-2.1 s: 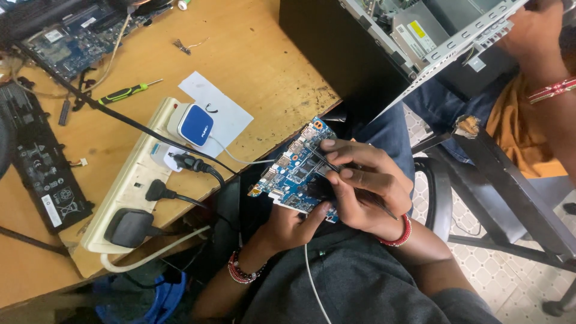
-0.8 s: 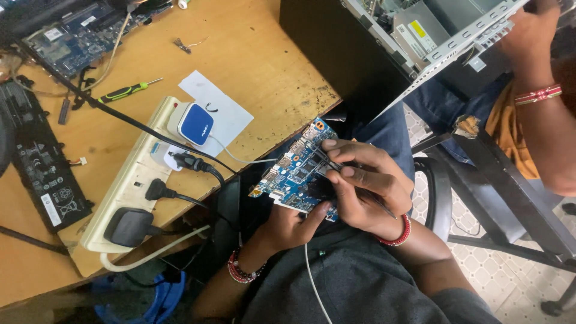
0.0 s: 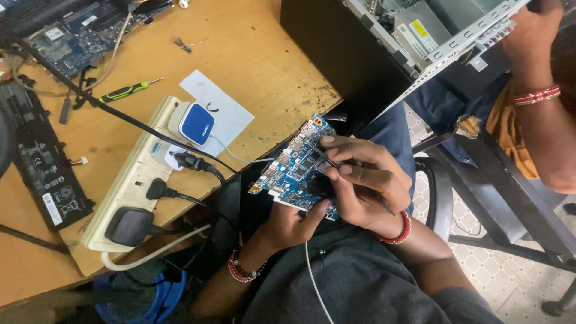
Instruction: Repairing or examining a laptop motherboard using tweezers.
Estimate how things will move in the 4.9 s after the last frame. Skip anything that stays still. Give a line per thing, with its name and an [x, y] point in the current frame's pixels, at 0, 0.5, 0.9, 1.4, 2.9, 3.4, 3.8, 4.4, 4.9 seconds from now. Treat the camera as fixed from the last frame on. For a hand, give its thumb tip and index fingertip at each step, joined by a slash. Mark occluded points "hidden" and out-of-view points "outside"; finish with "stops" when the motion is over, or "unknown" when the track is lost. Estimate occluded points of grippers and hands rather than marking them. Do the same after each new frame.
blue laptop motherboard: [311, 173] [311, 173] [311, 173] [311, 172] [296, 166] [314, 177] [326, 190] [306, 172] [297, 174]
black tweezers: [351, 178] [352, 178] [351, 178] [352, 178] [381, 165] [421, 167] [469, 159] [420, 167] [408, 170]
left hand: [326, 204]/[330, 187] [326, 204]/[329, 188] [327, 204]/[329, 189] [327, 204]/[330, 188] [312, 196]/[312, 172] [321, 201]/[323, 186] [326, 207]/[329, 194] [317, 201]/[320, 185] [313, 202]/[316, 185]
right hand: [329, 166]/[347, 165] [330, 165]/[348, 165] [331, 167]/[347, 167] [333, 166]/[349, 166] [359, 152]/[378, 150] [394, 149]/[408, 154] [468, 138]/[485, 150] [381, 158]/[408, 149] [396, 148]/[386, 150]

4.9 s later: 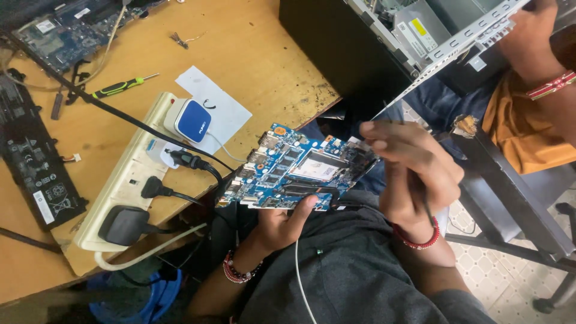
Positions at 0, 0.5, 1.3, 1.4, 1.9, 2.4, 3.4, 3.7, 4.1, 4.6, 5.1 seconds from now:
blue laptop motherboard: [297, 172] [318, 178] [304, 173] [303, 173] [305, 178] [307, 178] stops
black tweezers: [412, 171] [401, 164] [350, 197] [346, 196] [360, 192] [369, 190] [373, 190] [372, 197] [351, 189] [347, 187] [347, 186]
left hand: [313, 201]/[315, 184] [321, 202]/[324, 185] [321, 209]/[323, 187] [321, 210]/[322, 188] [323, 210]/[325, 190] stops
right hand: [400, 149]/[390, 150] [385, 157]/[391, 141] [328, 182]/[338, 174] [325, 184]/[335, 175] [331, 193]/[346, 179] [341, 183]/[351, 168] [350, 180]/[354, 168] [351, 193]/[360, 178] [336, 187]/[345, 176] [333, 183]/[341, 175] [332, 182]/[339, 174]

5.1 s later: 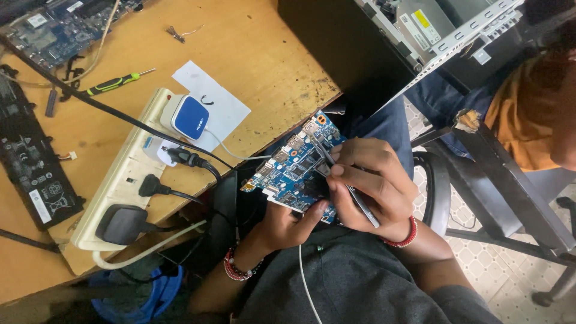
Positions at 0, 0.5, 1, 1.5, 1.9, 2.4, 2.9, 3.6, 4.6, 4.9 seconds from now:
blue laptop motherboard: [308, 172] [308, 172] [310, 173] [313, 175] [322, 180] [323, 176] [320, 172] [307, 159] [346, 143] [337, 160]
black tweezers: [346, 181] [349, 183] [351, 187] [355, 197] [378, 213] [387, 216] [397, 210] [375, 215] [423, 179] [423, 176]
left hand: [323, 206]/[325, 187] [324, 206]/[326, 187] [323, 205]/[328, 189] [325, 204]/[327, 187] [328, 207]/[329, 196] [328, 205]/[328, 194] [325, 197]/[328, 184] [318, 196]/[319, 179] [297, 198]/[260, 150] [308, 212]/[299, 166]
right hand: [331, 177]/[338, 169] [336, 176]/[343, 170] [336, 180]/[344, 173] [339, 187]/[342, 183] [346, 196]/[360, 191] [348, 184]/[356, 183] [357, 191]/[375, 192] [346, 186]/[337, 182] [392, 139]/[378, 140] [388, 143]/[370, 137]

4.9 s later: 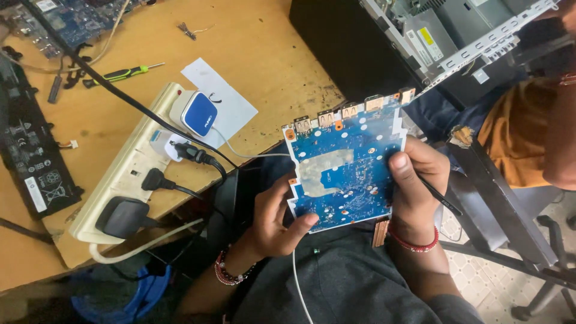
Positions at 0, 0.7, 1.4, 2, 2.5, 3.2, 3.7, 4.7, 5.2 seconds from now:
blue laptop motherboard: [347, 167] [324, 177] [337, 173] [336, 170] [334, 164] [334, 174] [333, 174] [335, 176] [342, 176]
black tweezers: [430, 187] [397, 189] [354, 207] [347, 202] [350, 200] [353, 203] [354, 202] [362, 202] [400, 208]
left hand: [314, 216]/[307, 170] [319, 220]/[323, 197] [322, 214]/[328, 195] [322, 213]/[325, 200] [323, 205]/[327, 183] [322, 213]/[326, 199] [322, 213]/[327, 199] stops
right hand: [399, 154]/[380, 147] [373, 158]/[357, 151] [322, 200]/[343, 189] [323, 186]/[330, 175] [328, 177]/[332, 169] [325, 185]/[337, 175] [328, 185]/[335, 175] [334, 187]/[343, 174] [356, 197]/[363, 177]

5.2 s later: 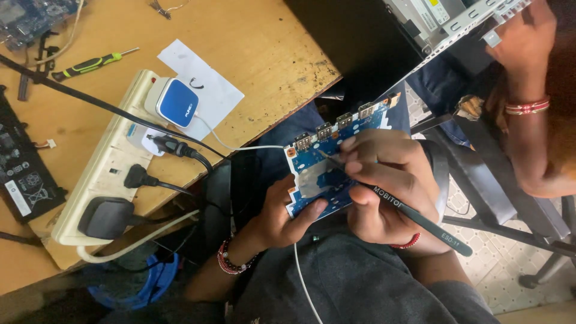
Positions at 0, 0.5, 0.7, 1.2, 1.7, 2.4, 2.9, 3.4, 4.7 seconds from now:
blue laptop motherboard: [338, 162] [345, 164] [345, 164] [347, 166] [347, 162] [342, 158] [334, 155] [333, 155] [333, 142]
black tweezers: [396, 202] [401, 199] [401, 199] [412, 199] [408, 204] [404, 182] [388, 173] [384, 178] [387, 198]
left hand: [322, 202]/[328, 187] [326, 203]/[330, 192] [327, 203]/[331, 193] [329, 205]/[333, 192] [328, 204]/[331, 193] [330, 205]/[330, 191] [326, 203]/[324, 182] [326, 202]/[326, 184] [306, 222]/[300, 164]
right hand: [346, 191]/[354, 168] [358, 181]/[378, 165] [357, 183]/[373, 163] [365, 179]/[384, 162] [356, 173]/[372, 161] [355, 158]/[368, 149] [350, 141]/[355, 138] [336, 145]/[341, 136] [363, 147]/[372, 124]

